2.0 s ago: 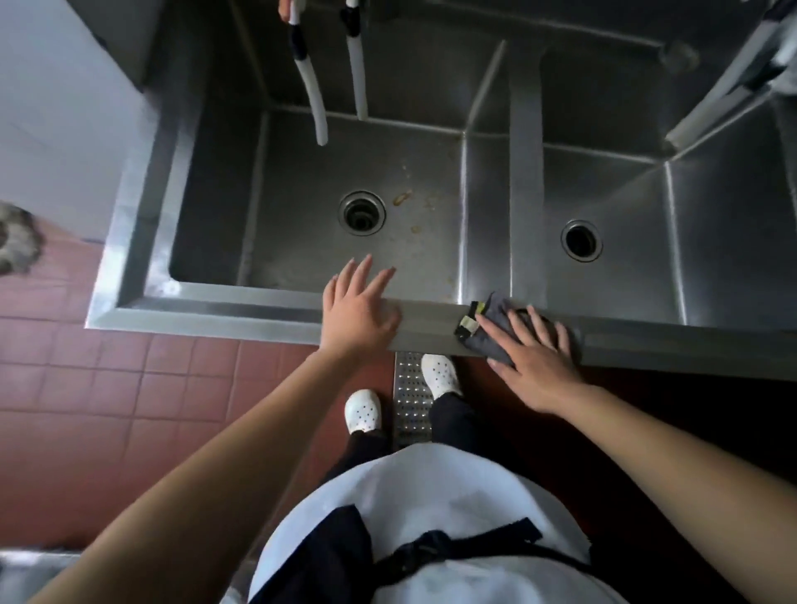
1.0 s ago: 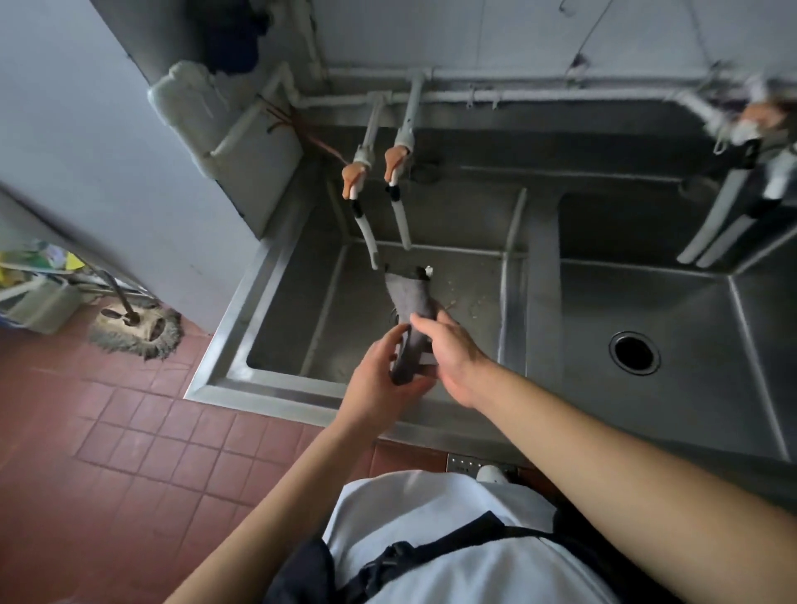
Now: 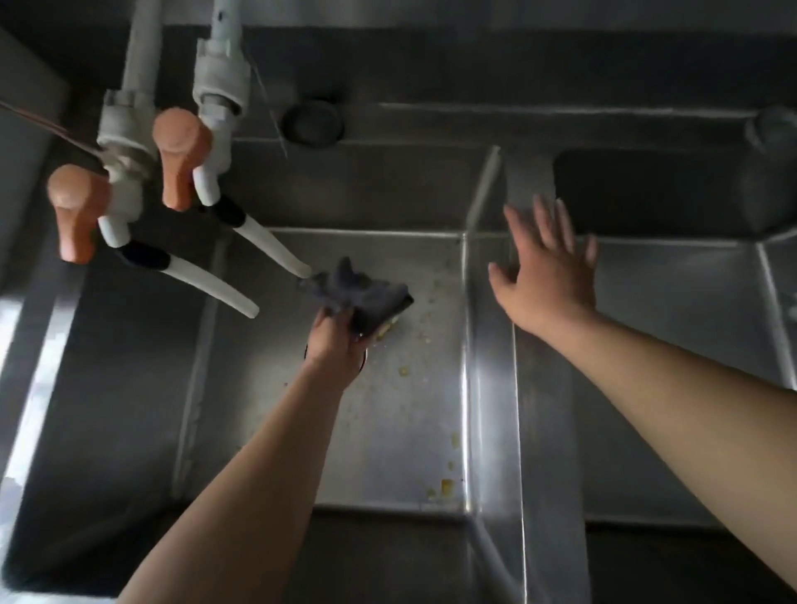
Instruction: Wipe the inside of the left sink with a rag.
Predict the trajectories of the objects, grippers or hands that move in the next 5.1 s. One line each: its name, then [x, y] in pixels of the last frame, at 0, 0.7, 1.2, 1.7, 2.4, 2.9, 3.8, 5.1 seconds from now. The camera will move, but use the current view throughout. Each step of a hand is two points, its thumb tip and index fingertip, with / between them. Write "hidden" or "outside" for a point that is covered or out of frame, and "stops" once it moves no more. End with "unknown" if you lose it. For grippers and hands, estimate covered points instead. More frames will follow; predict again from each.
dark grey rag: [359, 296] [373, 263] [380, 383] [375, 260] [426, 302] [418, 355] [405, 281] [406, 429]
left hand: [354, 307]/[357, 294] [395, 279]/[388, 249] [409, 396]/[391, 366] [408, 250]/[380, 236] [455, 321]/[453, 293] [432, 390]/[443, 359] [440, 294]/[427, 263] [194, 571]/[194, 548]
right hand: [491, 265]/[511, 206] [504, 264]/[515, 204] [504, 266]/[515, 207] [508, 262]/[518, 203] [502, 267]/[515, 206] [504, 265]/[517, 206] [502, 266]/[517, 204] [387, 466]/[402, 421]

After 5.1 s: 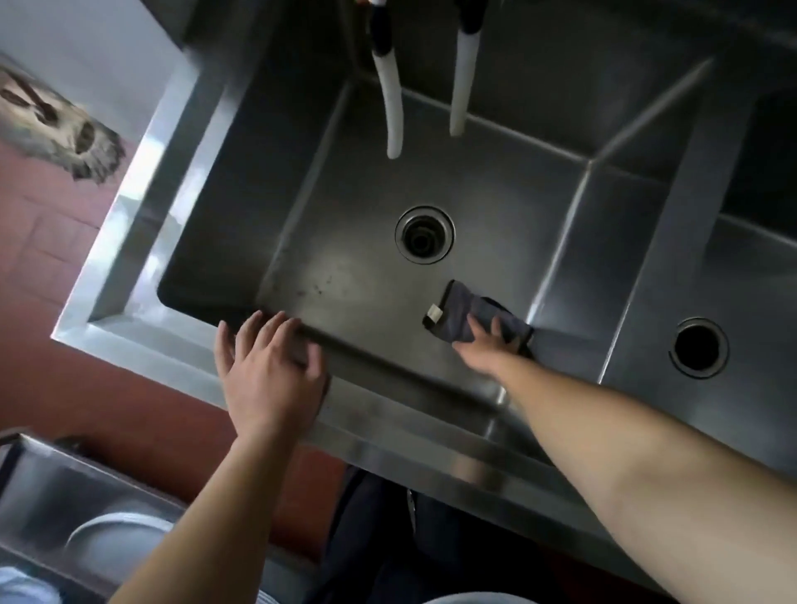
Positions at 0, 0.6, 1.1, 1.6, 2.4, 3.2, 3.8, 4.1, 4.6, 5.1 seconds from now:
dark grey rag: [476, 319] [466, 330] [419, 321] [386, 298] [384, 247] [349, 300] [311, 284] [340, 309] [479, 379] [496, 383]
left hand: [311, 342]/[303, 331] [310, 347]/[295, 322] [311, 352]/[294, 313] [309, 349]/[293, 313] [160, 253]/[102, 216] [145, 261]/[109, 219] [148, 261]/[111, 219] [149, 259]/[110, 218] [306, 326]/[288, 289] [320, 330]/[308, 333]
right hand: [451, 341]/[471, 312] [436, 345]/[478, 330] [385, 292]/[393, 311] [409, 307]/[432, 304] [349, 262]/[378, 238] [346, 326]/[324, 308] [292, 311]/[277, 295] [329, 337]/[308, 322] [461, 393]/[450, 386] [459, 388]/[465, 383]

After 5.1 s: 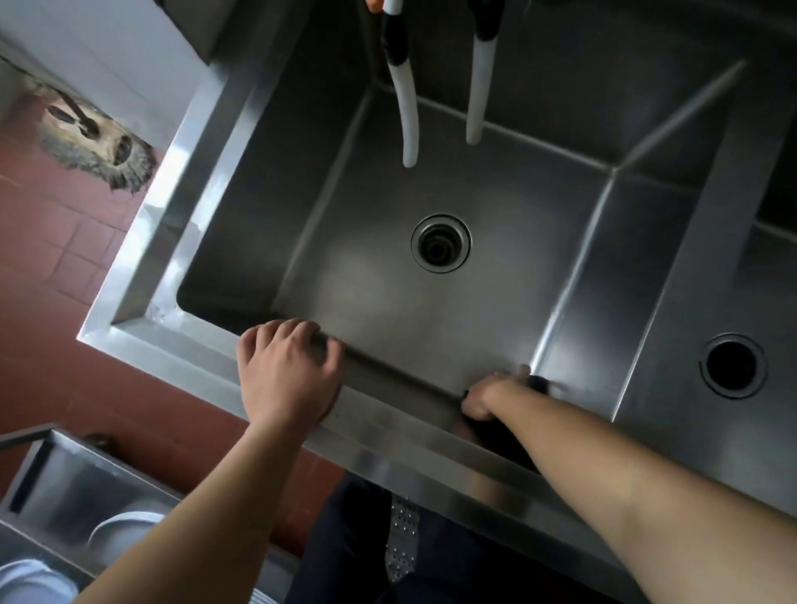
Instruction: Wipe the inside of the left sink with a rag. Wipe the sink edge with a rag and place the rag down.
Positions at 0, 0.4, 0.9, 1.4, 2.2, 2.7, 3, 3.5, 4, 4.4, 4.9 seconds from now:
dark grey rag: [511, 396] [516, 363] [498, 199] [425, 167] [362, 325] [419, 296] [319, 184] [122, 290] [247, 379] [405, 440] [588, 524]
left hand: [330, 337]/[319, 340] [332, 342]/[321, 346] [335, 343]/[323, 345] [338, 351]/[320, 337] [334, 345]/[313, 316] [251, 364]/[228, 310] [115, 356]/[75, 314] outside [167, 429]/[217, 371] [316, 478]/[369, 429] [523, 587]/[572, 517]
right hand: [472, 400]/[479, 395] [491, 371]/[498, 364] [511, 209]/[514, 192] [392, 178]/[417, 163] [341, 354]/[341, 354] [418, 305]/[405, 300] [290, 140]/[293, 146] [85, 366]/[77, 318] [201, 462]/[207, 406] [360, 479]/[368, 431] [577, 593]/[573, 531]

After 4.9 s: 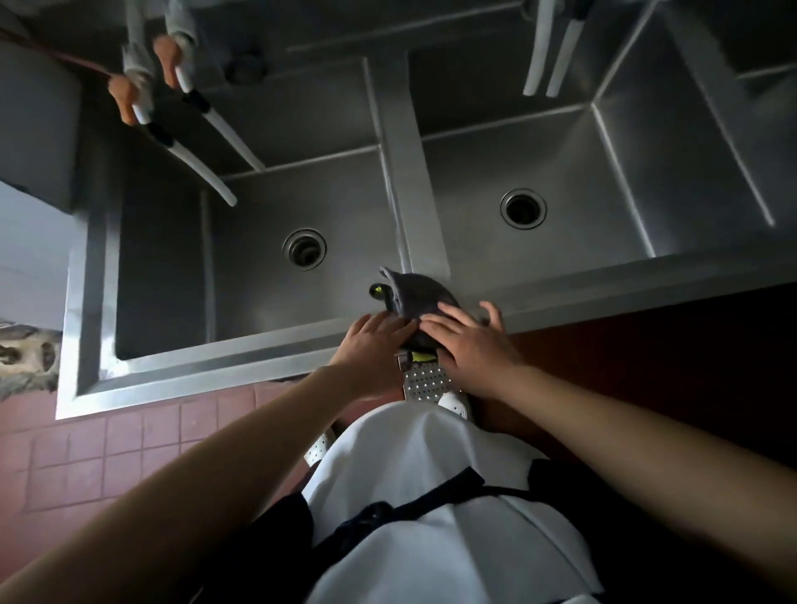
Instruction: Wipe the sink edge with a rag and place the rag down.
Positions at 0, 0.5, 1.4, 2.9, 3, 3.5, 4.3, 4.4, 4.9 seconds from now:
dark grey rag: [417, 309] [491, 302] [455, 298] [692, 262] [726, 254] [789, 236] [755, 120] [723, 88] [699, 29]
left hand: [406, 366]/[414, 315] [428, 349]/[445, 306] [280, 381]/[292, 336] [718, 302]/[723, 254] [748, 297]/[753, 251] outside [772, 135]/[746, 100] [744, 93]/[718, 60] [719, 42]/[694, 11]
right hand: [436, 349]/[417, 320] [485, 325]/[489, 292] [408, 360]/[436, 306] outside outside outside outside outside outside

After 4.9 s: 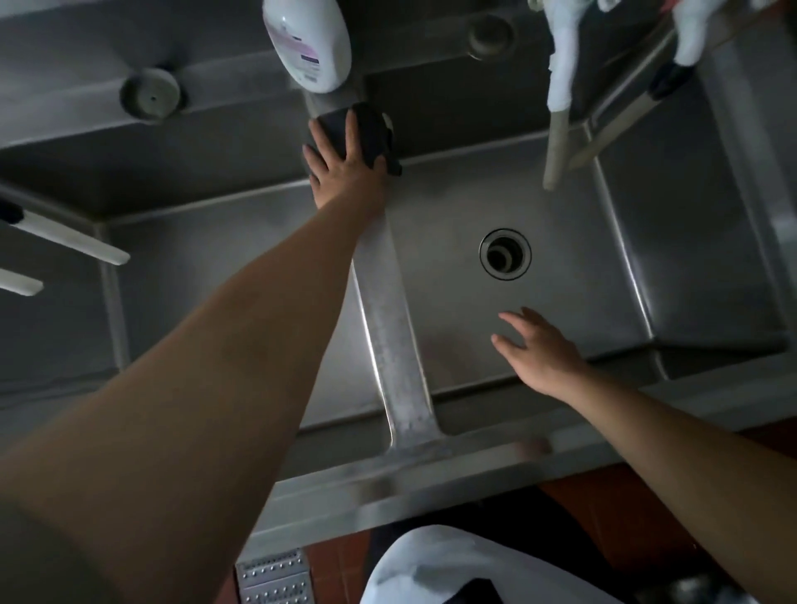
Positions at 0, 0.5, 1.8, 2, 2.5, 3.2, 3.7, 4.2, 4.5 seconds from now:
dark grey rag: [354, 142] [397, 330] [766, 467] outside outside [764, 168] [721, 43] [761, 140] outside
left hand: [379, 162]/[347, 116] [427, 353]/[398, 306] [781, 467]/[795, 435] [685, 460]/[670, 421] [647, 401]/[624, 369] [636, 349]/[622, 353] [664, 328]/[650, 320] [621, 378]/[578, 363] [600, 450]/[555, 420]
right hand: [492, 333]/[500, 311] [513, 388]/[507, 350] [751, 456]/[720, 431] outside [792, 354]/outside [720, 191]/[737, 144] [677, 98]/[696, 21] [740, 176]/[733, 134] outside/[775, 289]

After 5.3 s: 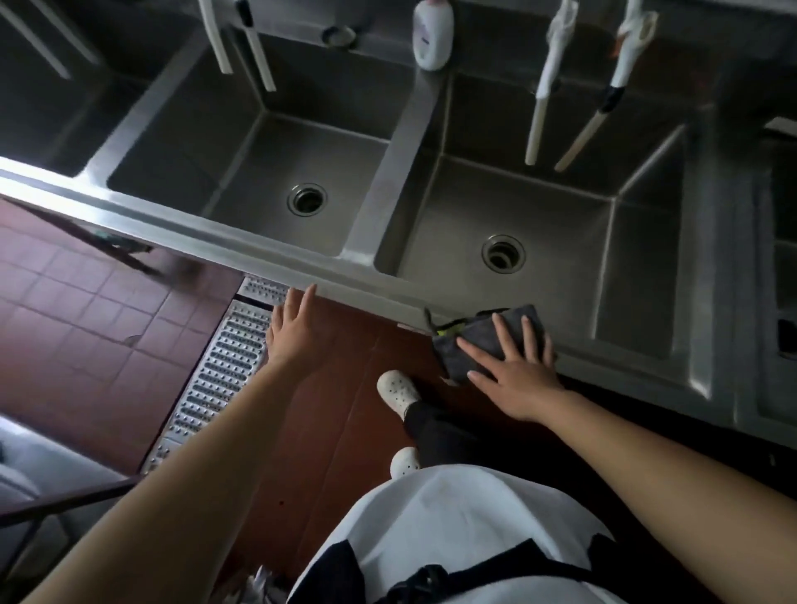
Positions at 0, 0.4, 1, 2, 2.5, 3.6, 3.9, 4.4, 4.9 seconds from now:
dark grey rag: [488, 341] [336, 279] [124, 159] outside outside outside outside outside hidden
left hand: [330, 335]/[309, 284] [242, 308]/[222, 264] [131, 219]/[93, 143] outside outside outside outside outside outside
right hand: [465, 366]/[458, 334] [347, 334]/[313, 295] [161, 176]/[155, 188] [13, 198]/[12, 181] outside outside outside outside outside

